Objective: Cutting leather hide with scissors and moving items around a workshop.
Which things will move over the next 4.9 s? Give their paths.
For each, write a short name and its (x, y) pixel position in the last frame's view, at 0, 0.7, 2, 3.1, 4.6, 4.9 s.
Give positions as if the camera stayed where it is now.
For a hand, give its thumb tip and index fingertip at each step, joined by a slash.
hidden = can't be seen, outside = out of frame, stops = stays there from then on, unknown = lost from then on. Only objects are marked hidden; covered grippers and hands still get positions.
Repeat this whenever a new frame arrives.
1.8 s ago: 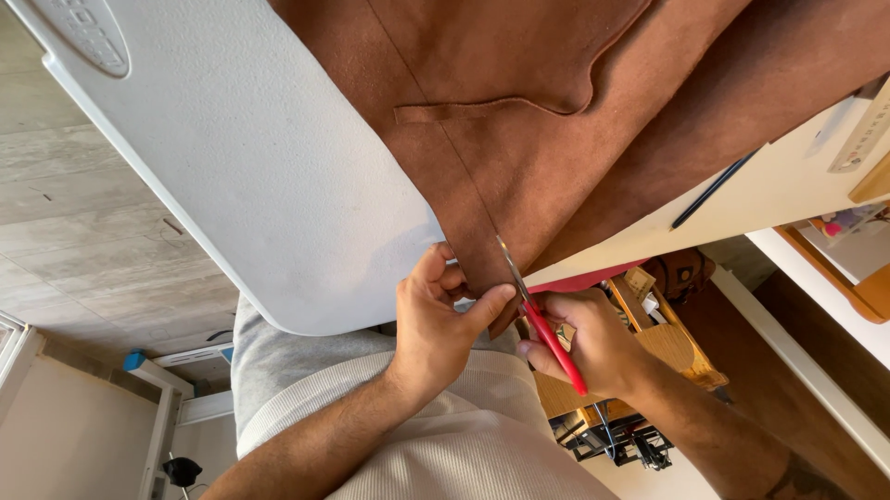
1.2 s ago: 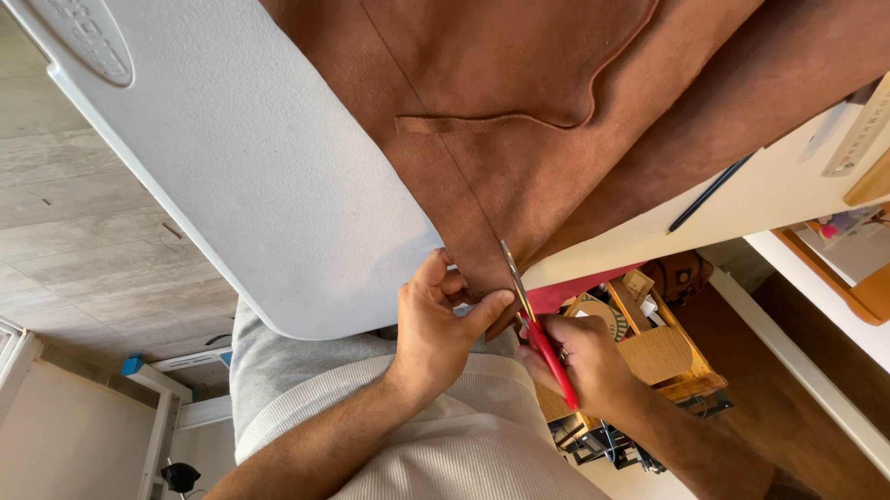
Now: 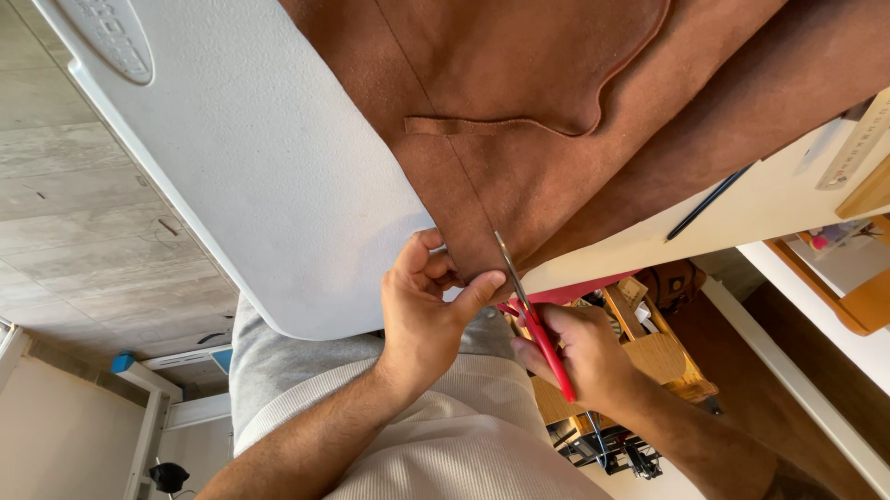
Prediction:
red-handled scissors: (527, 307) (526, 301) (522, 289) (518, 280) (503, 258) (507, 254)
large brown leather hide: (581, 114) (581, 110) (578, 105) (560, 95) (558, 82) (557, 79)
left hand: (501, 279)/(464, 237) (495, 270)/(454, 229) (492, 275)/(458, 233) (490, 278)/(456, 234) (491, 287)/(459, 275) (488, 284)/(456, 276)
right hand: (510, 342)/(517, 329) (508, 341)/(523, 338) (504, 324)/(530, 323) (504, 320)/(521, 322) (481, 305)/(513, 303) (496, 296)/(520, 302)

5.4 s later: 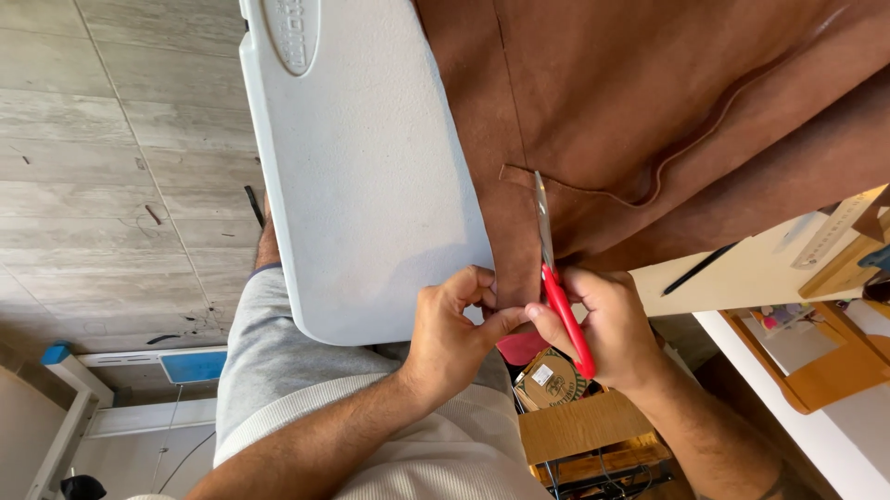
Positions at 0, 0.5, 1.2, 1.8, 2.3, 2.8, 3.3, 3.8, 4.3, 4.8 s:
red-handled scissors: (551, 272) (540, 264) (533, 280) (538, 262) (534, 259) (535, 250) (534, 249) (539, 239) (538, 235) (537, 220)
large brown leather hide: (640, 132) (762, 56) (762, 56) (687, 34) (686, 18) (690, 14) (682, 10) (683, 6) (681, 5) (679, 17)
left hand: (529, 314)/(499, 304) (544, 302)/(507, 274) (686, 261)/(657, 239) (494, 199)/(418, 120) (490, 197)/(425, 123) (493, 201)/(441, 132) (495, 204)/(448, 143) (495, 204)/(450, 134) (496, 202)/(451, 132) (494, 212)/(457, 186)
right hand: (532, 307)/(555, 316) (531, 291)/(530, 277) (517, 292)/(517, 283) (527, 307)/(521, 283) (523, 303)/(526, 289) (519, 299)/(516, 275) (519, 290)/(523, 275) (518, 278)/(532, 277) (517, 284)/(540, 298) (523, 264)/(541, 272)

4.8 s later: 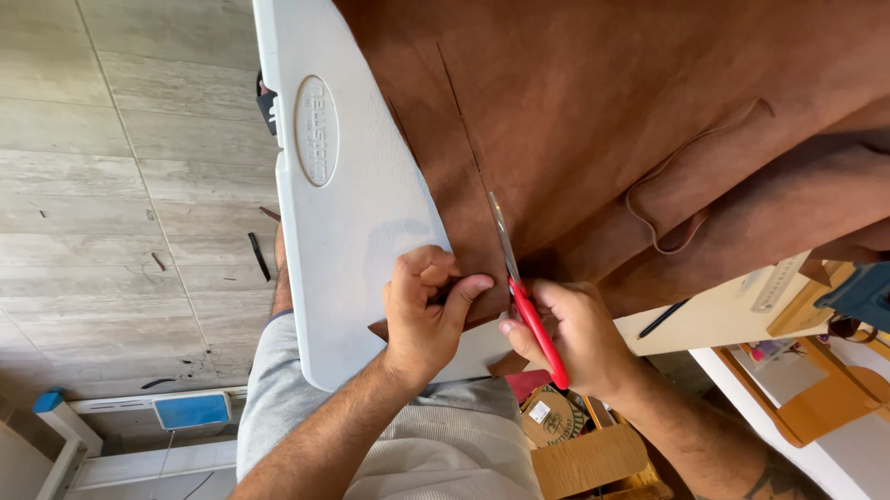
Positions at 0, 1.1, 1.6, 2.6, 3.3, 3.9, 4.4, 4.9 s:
red-handled scissors: (517, 286) (519, 267) (521, 261) (520, 240) (521, 227) (509, 218) (511, 221) (511, 202)
large brown leather hide: (615, 146) (623, 142) (636, 145) (645, 145) (659, 142) (653, 142) (655, 141) (663, 138)
left hand: (482, 279)/(450, 258) (491, 286)/(450, 291) (493, 289)/(456, 296) (496, 286)/(464, 300) (497, 290)/(467, 303) (497, 297)/(468, 313) stops
right hand: (507, 325)/(522, 330) (501, 307)/(521, 313) (498, 305)/(517, 307) (502, 286)/(523, 293) (504, 280)/(525, 288) (492, 268)/(518, 278) (492, 268)/(524, 290) (494, 252)/(524, 276)

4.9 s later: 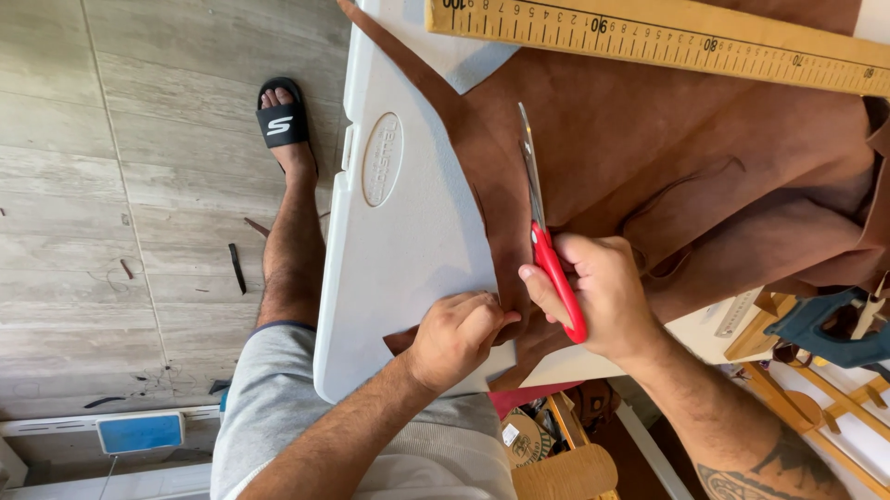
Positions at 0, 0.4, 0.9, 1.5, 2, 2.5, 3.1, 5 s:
red-handled scissors: (541, 229) (539, 216) (571, 366) (491, 399) (497, 398) (512, 490) (466, 496) hidden
large brown leather hide: (661, 183) (661, 187) (673, 193) (819, 222) (819, 222) (677, 216) (651, 221) (651, 221)
left hand: (516, 315)/(493, 328) (521, 316)/(500, 327) (499, 328)/(474, 319) (504, 142)/(518, 143) (498, 348)/(524, 324) (535, 415)/(525, 406) (450, 432)/(527, 422) unknown
right hand: (525, 272)/(549, 294) (525, 262)/(553, 282) (562, 411)/(555, 388) (481, 441)/(479, 417) (462, 389)/(485, 370) (487, 476)/(493, 458) (452, 492)/(446, 468) outside

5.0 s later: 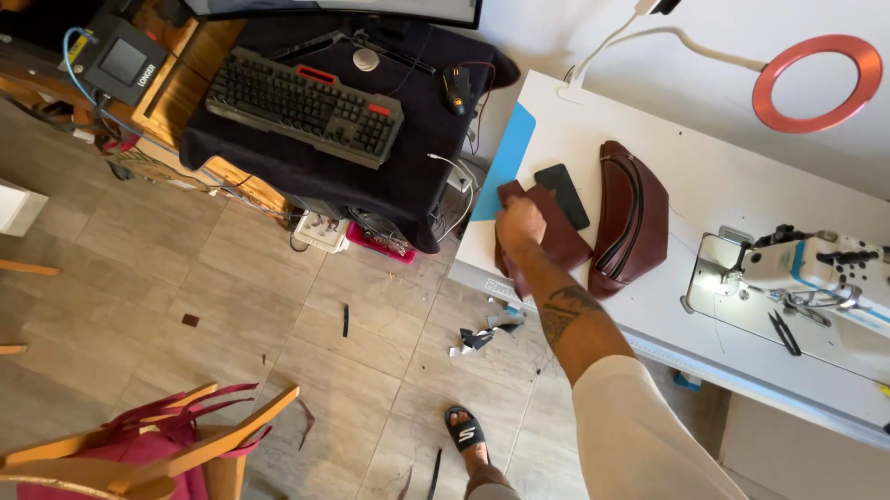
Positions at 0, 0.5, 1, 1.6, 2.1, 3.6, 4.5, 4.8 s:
dark brown leather panel: (535, 229) (637, 176) (386, 440) outside outside outside outside outside
right hand: (503, 213)/(507, 212) (675, 172)/(669, 173) outside outside outside outside outside outside

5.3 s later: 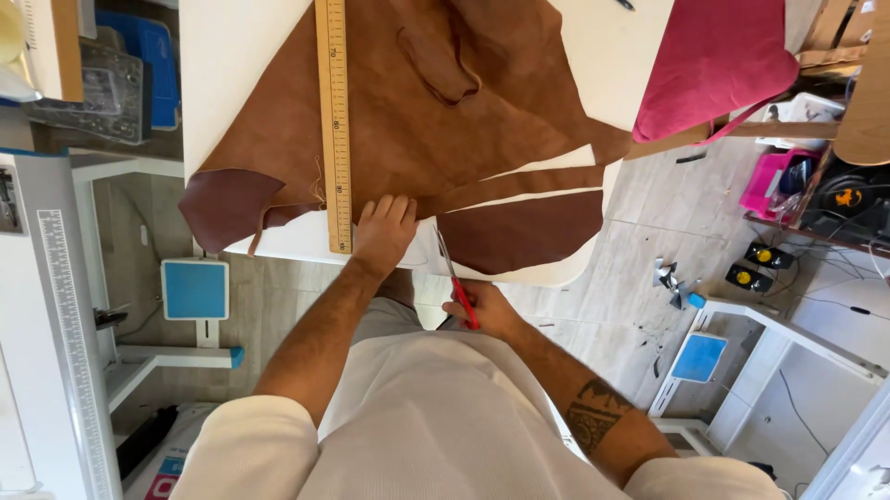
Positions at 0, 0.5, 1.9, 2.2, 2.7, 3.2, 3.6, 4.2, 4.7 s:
red-handled scissors: (456, 282) (437, 254) (431, 250) (433, 257) (431, 249) (428, 250) (468, 277) (531, 127) (535, 127)
large brown leather hide: (410, 104) (404, 115) (404, 131) (404, 131) (405, 133) (404, 137) (420, 101) (415, 109) (415, 109)
left hand: (420, 217)/(414, 199) (412, 221)/(411, 223) (414, 229)/(413, 226) (412, 228)/(412, 225) (412, 233)/(411, 229) (410, 234)/(408, 231) (350, 181)/(339, 183) (429, 229)/(431, 213) (433, 211)/(434, 213)
right hand: (442, 310)/(449, 306) (426, 278)/(433, 281) (419, 274)/(426, 280) (426, 284)/(430, 291) (424, 276)/(430, 285) (421, 276)/(430, 285) (462, 308)/(475, 275) (579, 148)/(579, 123) (585, 175)/(584, 172)

